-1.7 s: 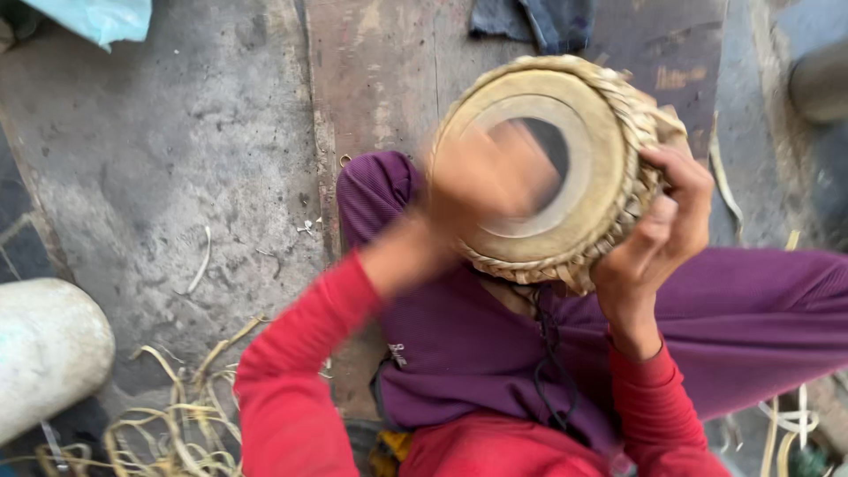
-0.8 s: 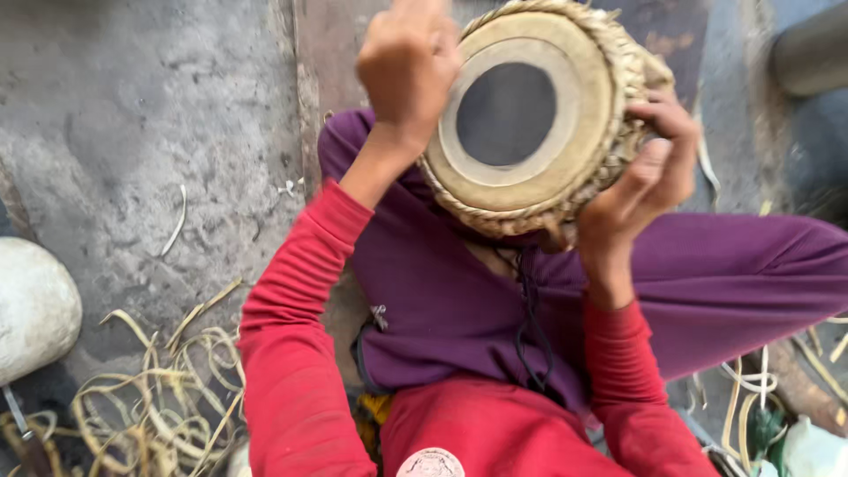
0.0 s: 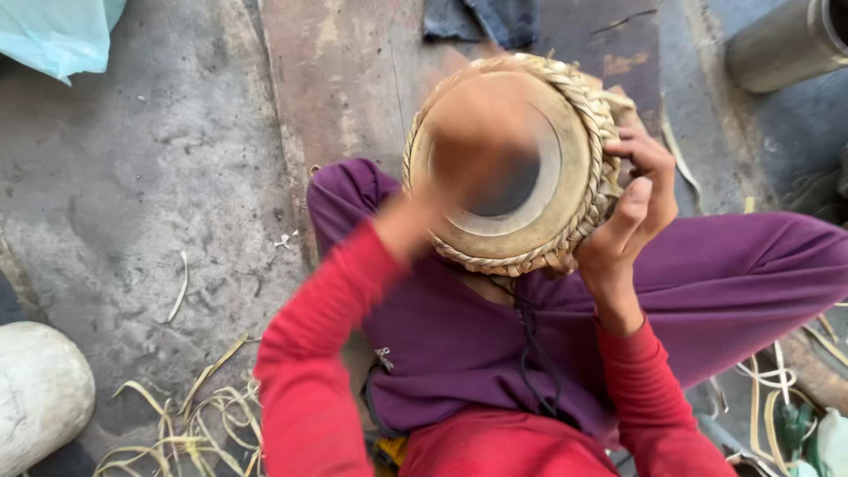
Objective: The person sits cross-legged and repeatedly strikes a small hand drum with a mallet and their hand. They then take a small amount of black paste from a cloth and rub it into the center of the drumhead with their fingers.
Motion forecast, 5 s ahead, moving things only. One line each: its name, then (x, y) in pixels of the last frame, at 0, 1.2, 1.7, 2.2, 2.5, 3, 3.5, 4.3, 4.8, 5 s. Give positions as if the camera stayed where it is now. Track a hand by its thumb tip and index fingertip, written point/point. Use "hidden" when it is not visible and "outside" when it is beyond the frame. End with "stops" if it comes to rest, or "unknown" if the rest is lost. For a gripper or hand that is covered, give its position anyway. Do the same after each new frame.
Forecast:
small tabla hand drum: (510, 166) (530, 150) (525, 142) (539, 128) (552, 114) (558, 103) (579, 113) (595, 169) (603, 174) (603, 173)
left hand: (531, 107)/(512, 119) (532, 22)/(519, 46) (563, 124)/(547, 143) (544, 103)/(533, 128) (591, 128)/(576, 141) (582, 30)/(573, 43) outside/(591, 10) (607, 85)/(601, 92) (618, 84)/(592, 102) (619, 88)/(589, 111)
right hand: (637, 175)/(615, 143) (642, 156)/(628, 141) (644, 147)/(633, 139) (711, 116)/(673, 103) (747, 88)/(701, 76) (745, 61)/(690, 63) (767, 88)/(715, 74) (788, 128)/(730, 107) (793, 132)/(736, 112) (791, 131)/(733, 114)

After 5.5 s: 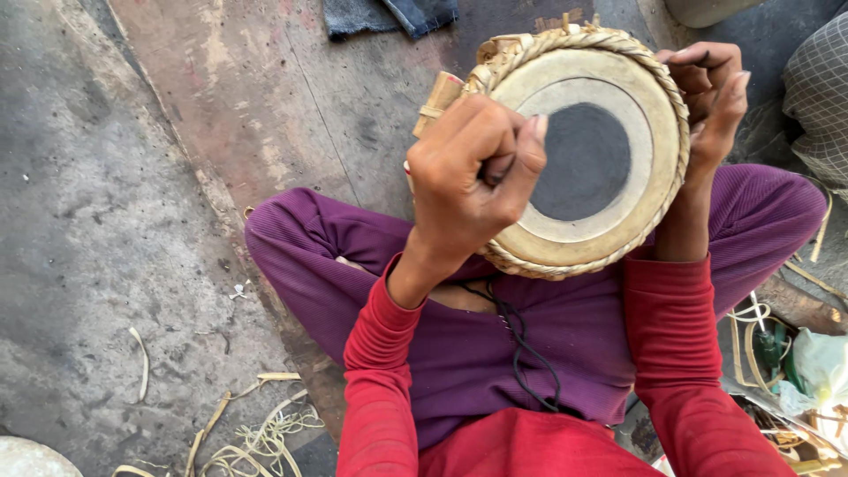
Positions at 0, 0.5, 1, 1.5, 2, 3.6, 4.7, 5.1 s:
smooth black stone: (496, 167) hidden hidden hidden hidden hidden (485, 348) (485, 348)
dark denim cloth: (388, 16) (388, 16) outside outside stops
left hand: (540, 120)/(492, 167) (619, 205)/(595, 229) (649, 268)/(628, 260) (655, 267)/(625, 268) (678, 252)/(633, 254) (620, 356)/(611, 365) (474, 114)/(463, 98) (520, 103)/(506, 52)
right hand: (746, 85)/(686, 68) outside (366, 9)/outside outside (421, 10)/(451, 2) outside (563, 208)/(540, 185) (547, 220)/(547, 196)

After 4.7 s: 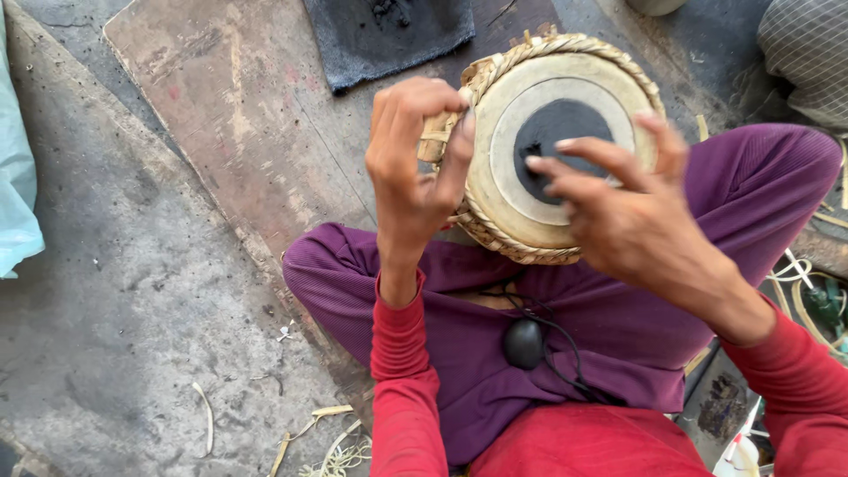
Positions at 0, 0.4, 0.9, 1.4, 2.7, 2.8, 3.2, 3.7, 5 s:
left hand: (468, 123)/(456, 110) (508, 106)/(486, 65) (507, 110)/(493, 80) (506, 113)/(495, 81) (502, 117)/(494, 89) stops
right hand: (571, 194)/(543, 175) (558, 207)/(552, 184) (560, 224)/(554, 198) (618, 169)/(628, 128) (637, 176)/(628, 144) (629, 162)/(615, 131) (623, 180)/(598, 151) (605, 174)/(599, 130) (591, 221)/(606, 166)

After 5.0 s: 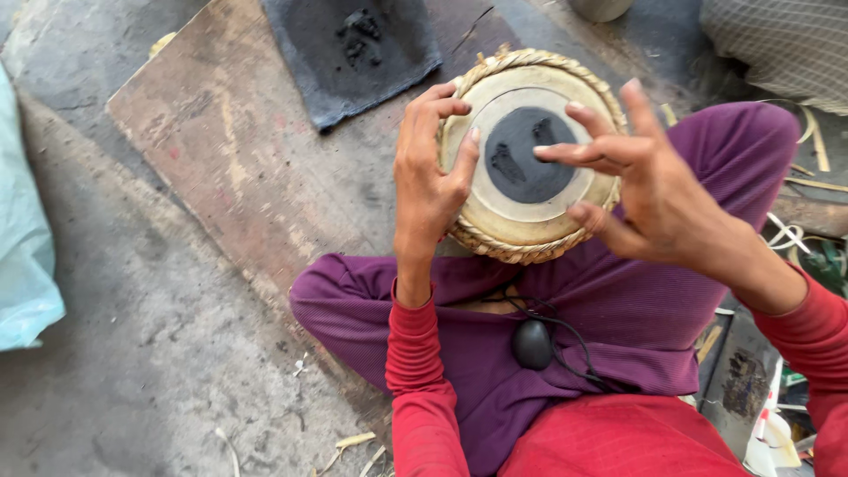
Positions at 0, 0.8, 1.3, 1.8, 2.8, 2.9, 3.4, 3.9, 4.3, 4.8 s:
left hand: (471, 134)/(461, 109) (474, 132)/(452, 91) (473, 135)/(454, 104) (473, 135)/(456, 107) (469, 138)/(459, 116) stops
right hand: (567, 212)/(571, 160) (543, 191)/(515, 170) (552, 183)/(528, 153) (573, 162)/(549, 127) (547, 198)/(520, 170) (550, 193)/(531, 158) (535, 205)/(514, 181) (552, 197)/(538, 169) (546, 207)/(520, 181) (543, 179)/(526, 145)

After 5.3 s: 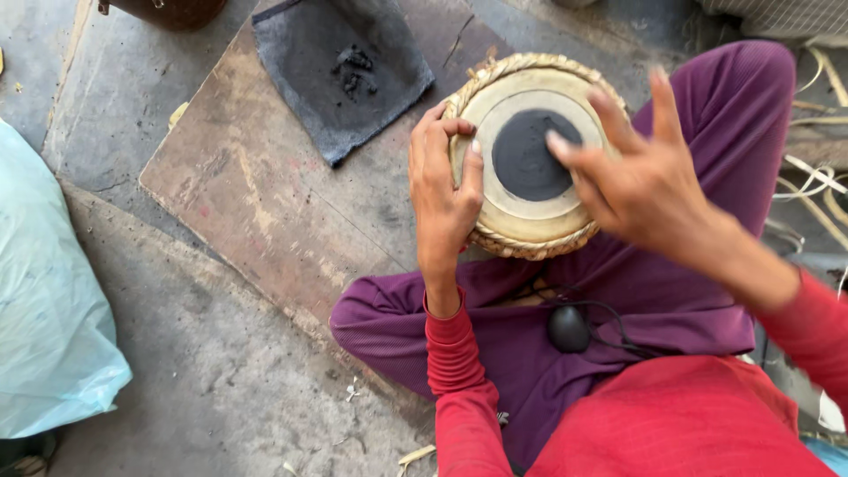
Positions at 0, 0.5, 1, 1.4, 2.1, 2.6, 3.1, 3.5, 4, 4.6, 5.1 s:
small tabla hand drum: (537, 155) (539, 155) (537, 155) (533, 155) (535, 156) (515, 167) (520, 167) (529, 165) stops
left hand: (472, 146)/(466, 128) (473, 146)/(467, 128) (472, 145)/(466, 129) (470, 149)/(465, 130) (467, 154)/(462, 136) (411, 154)/(388, 134) (457, 146)/(431, 114) stops
right hand: (580, 175)/(560, 147) (576, 197)/(554, 174) (587, 189)/(561, 164) (550, 155)/(525, 133) (573, 174)/(560, 141) (585, 150)/(562, 124) (557, 187)/(529, 172) (532, 180)/(503, 170) (563, 185)/(537, 169) (558, 203)/(530, 187) (572, 207)/(535, 201)

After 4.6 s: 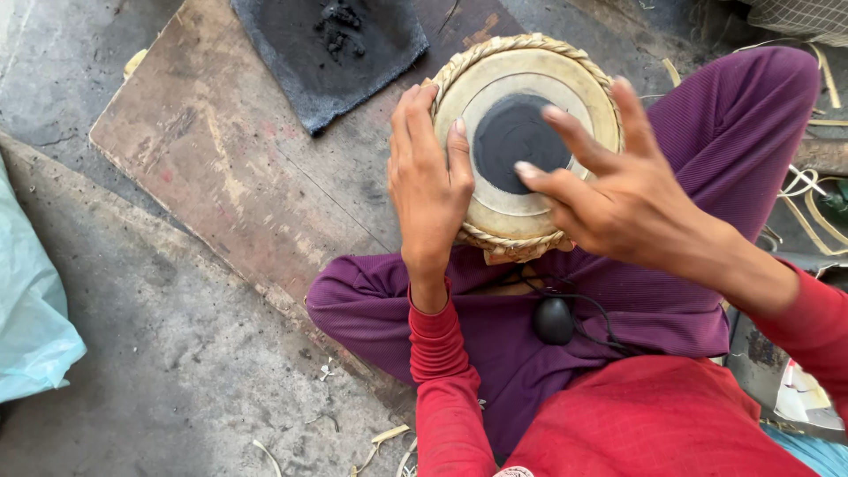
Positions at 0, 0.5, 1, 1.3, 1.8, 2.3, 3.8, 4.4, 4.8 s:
left hand: (454, 125)/(428, 85) (455, 125)/(432, 84) (454, 128)/(433, 86) (453, 128)/(430, 86) (452, 129)/(427, 89) (457, 130)/(434, 92) (452, 129)/(430, 91) (457, 132)/(433, 91) (448, 140)/(419, 107)
right hand: (554, 187)/(527, 169) (567, 192)/(530, 184) (578, 175)/(547, 160) (539, 186)/(510, 178) (575, 202)/(532, 197) (575, 168)/(545, 150) (547, 189)/(520, 175) (534, 170)/(509, 155) (562, 170)/(557, 141)

